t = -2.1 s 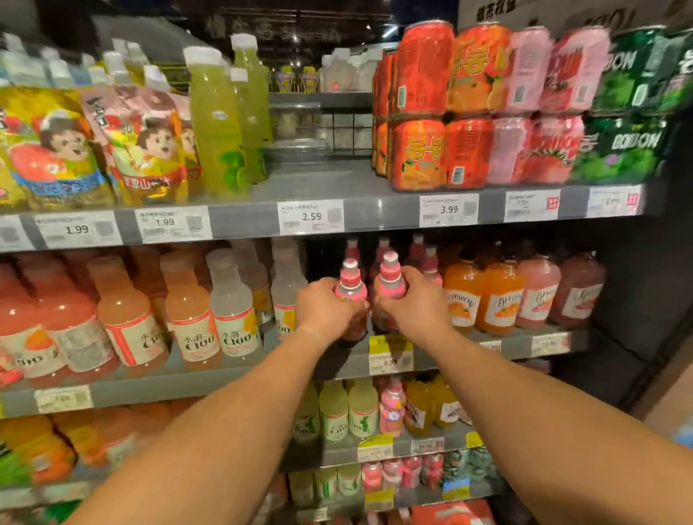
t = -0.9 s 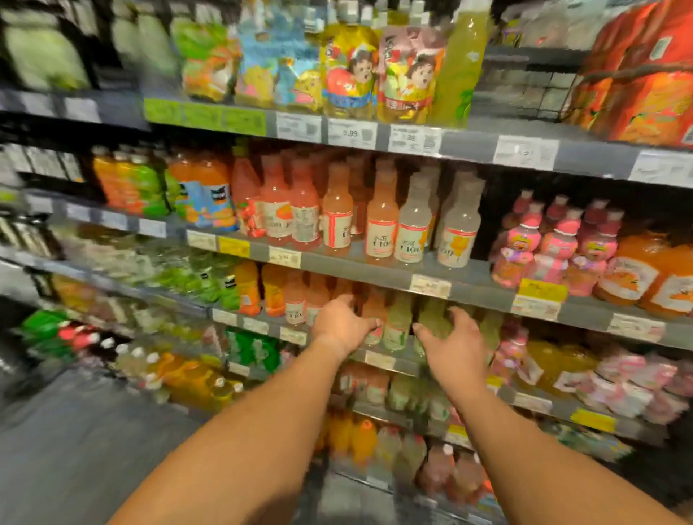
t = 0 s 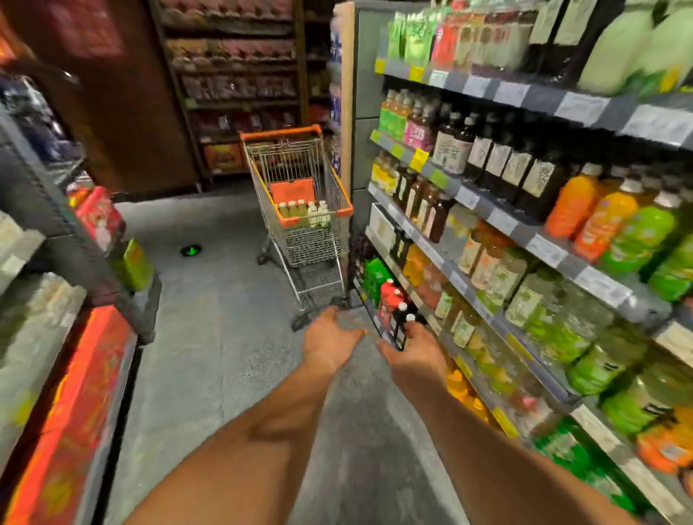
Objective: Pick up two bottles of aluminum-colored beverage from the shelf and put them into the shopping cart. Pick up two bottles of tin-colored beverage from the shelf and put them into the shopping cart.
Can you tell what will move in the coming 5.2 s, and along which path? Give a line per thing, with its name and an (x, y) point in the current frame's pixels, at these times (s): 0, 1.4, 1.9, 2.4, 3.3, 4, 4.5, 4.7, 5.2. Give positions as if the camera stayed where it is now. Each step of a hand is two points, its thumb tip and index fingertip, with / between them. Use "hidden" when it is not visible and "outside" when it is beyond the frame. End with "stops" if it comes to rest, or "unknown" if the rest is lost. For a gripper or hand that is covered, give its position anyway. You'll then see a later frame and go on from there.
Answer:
yellow-green juice bottle with white cap: (284, 212) (284, 212) (284, 212) (284, 212) (275, 212) (293, 158) (330, 126) (349, 123) (378, 124)
yellow-green juice bottle with white cap: (292, 211) (292, 211) (292, 211) (292, 211) (285, 214) (305, 161) (343, 129) (360, 128) (376, 130)
left hand: (365, 328)/(342, 313) (300, 173)/(284, 176) (289, 182)/(279, 187) (281, 209)/(278, 207) (279, 211)/(276, 208) (296, 155)/(294, 154) (331, 117)/(329, 118) (348, 112)/(347, 113) (368, 109)/(375, 110)
right hand: (378, 340)/(398, 322) (312, 174)/(322, 176) (295, 182)/(303, 182) (285, 208)/(291, 210) (283, 212)/(286, 209) (299, 158)/(303, 157) (334, 116)/(343, 119) (349, 113)/(360, 116) (367, 108)/(377, 115)

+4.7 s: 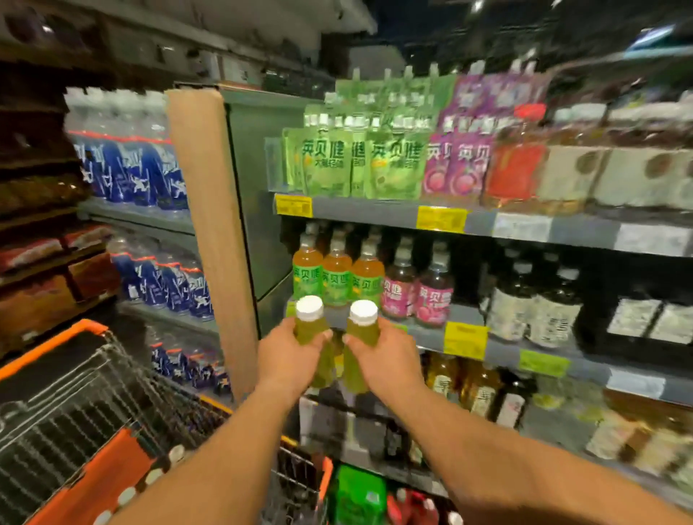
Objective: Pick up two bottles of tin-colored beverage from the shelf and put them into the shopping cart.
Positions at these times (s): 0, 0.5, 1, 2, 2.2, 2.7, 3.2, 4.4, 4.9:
yellow-green juice bottle with white cap: (314, 340) (578, 380) hidden hidden hidden hidden hidden outside hidden
yellow-green juice bottle with white cap: (361, 344) (684, 427) hidden hidden hidden hidden hidden outside hidden
left hand: (328, 329)/(313, 326) (616, 376)/(580, 355) unknown
right hand: (344, 334)/(361, 324) (665, 391)/(688, 394) unknown

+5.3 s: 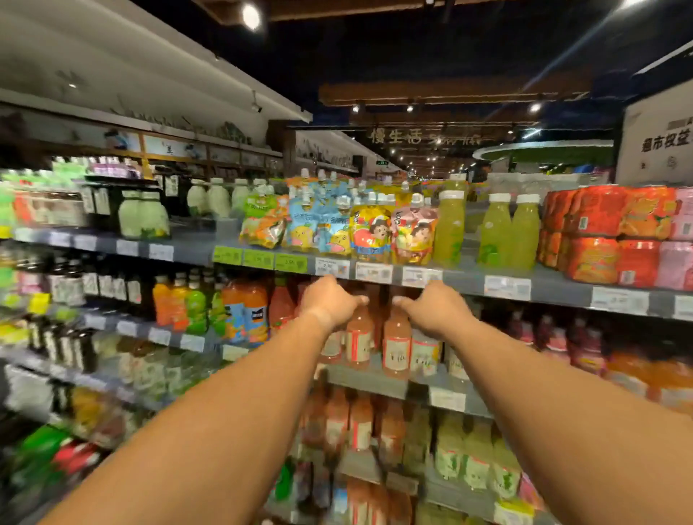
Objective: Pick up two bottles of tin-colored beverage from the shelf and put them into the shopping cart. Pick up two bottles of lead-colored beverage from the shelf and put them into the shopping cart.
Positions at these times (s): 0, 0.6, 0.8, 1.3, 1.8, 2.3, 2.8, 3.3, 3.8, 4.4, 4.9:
left hand: (369, 297)/(345, 290) outside outside outside outside outside outside outside outside outside outside
right hand: (394, 293)/(424, 295) outside outside outside outside outside outside outside outside outside outside

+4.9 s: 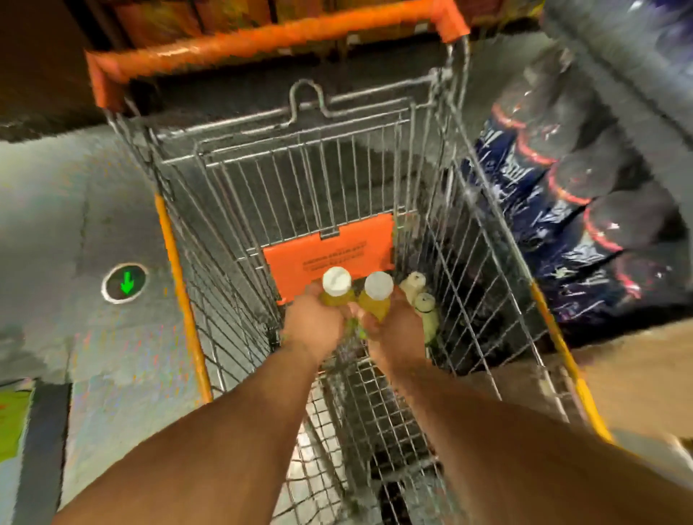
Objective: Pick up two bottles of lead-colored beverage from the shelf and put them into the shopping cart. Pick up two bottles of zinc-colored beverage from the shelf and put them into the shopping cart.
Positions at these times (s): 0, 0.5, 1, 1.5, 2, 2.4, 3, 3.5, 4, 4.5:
yellow-green juice bottle with white cap: (338, 292) (681, 469) hidden hidden hidden hidden hidden hidden hidden hidden
yellow-green juice bottle with white cap: (376, 300) outside hidden hidden hidden hidden hidden hidden hidden hidden
left hand: (351, 305)/(337, 289) outside unknown

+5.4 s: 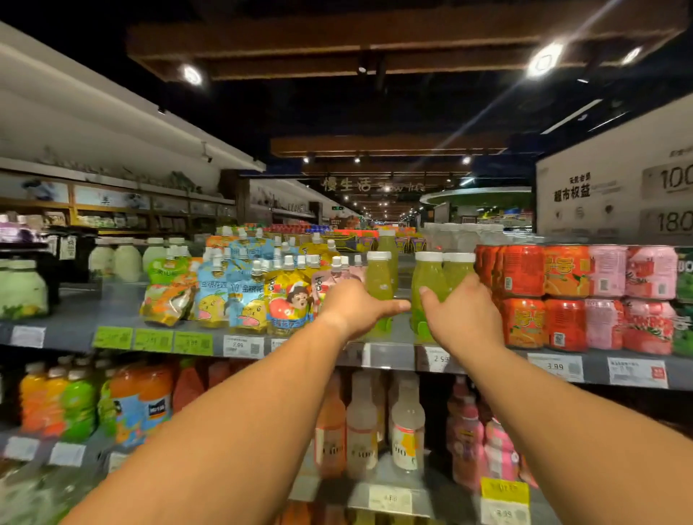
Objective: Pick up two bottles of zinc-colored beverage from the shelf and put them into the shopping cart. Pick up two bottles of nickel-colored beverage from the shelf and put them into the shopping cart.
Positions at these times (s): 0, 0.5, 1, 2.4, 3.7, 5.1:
left hand: (410, 304)/(373, 316) outside outside outside outside outside
right hand: (424, 287)/(466, 285) outside outside outside outside outside

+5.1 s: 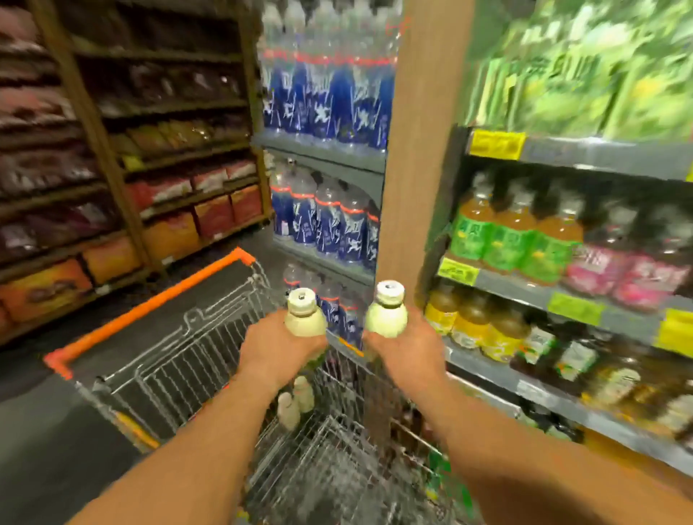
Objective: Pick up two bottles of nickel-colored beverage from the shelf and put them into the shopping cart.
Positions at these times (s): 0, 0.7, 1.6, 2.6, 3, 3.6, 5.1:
cream milk-tea bottle: (305, 323) hidden hidden hidden outside hidden hidden

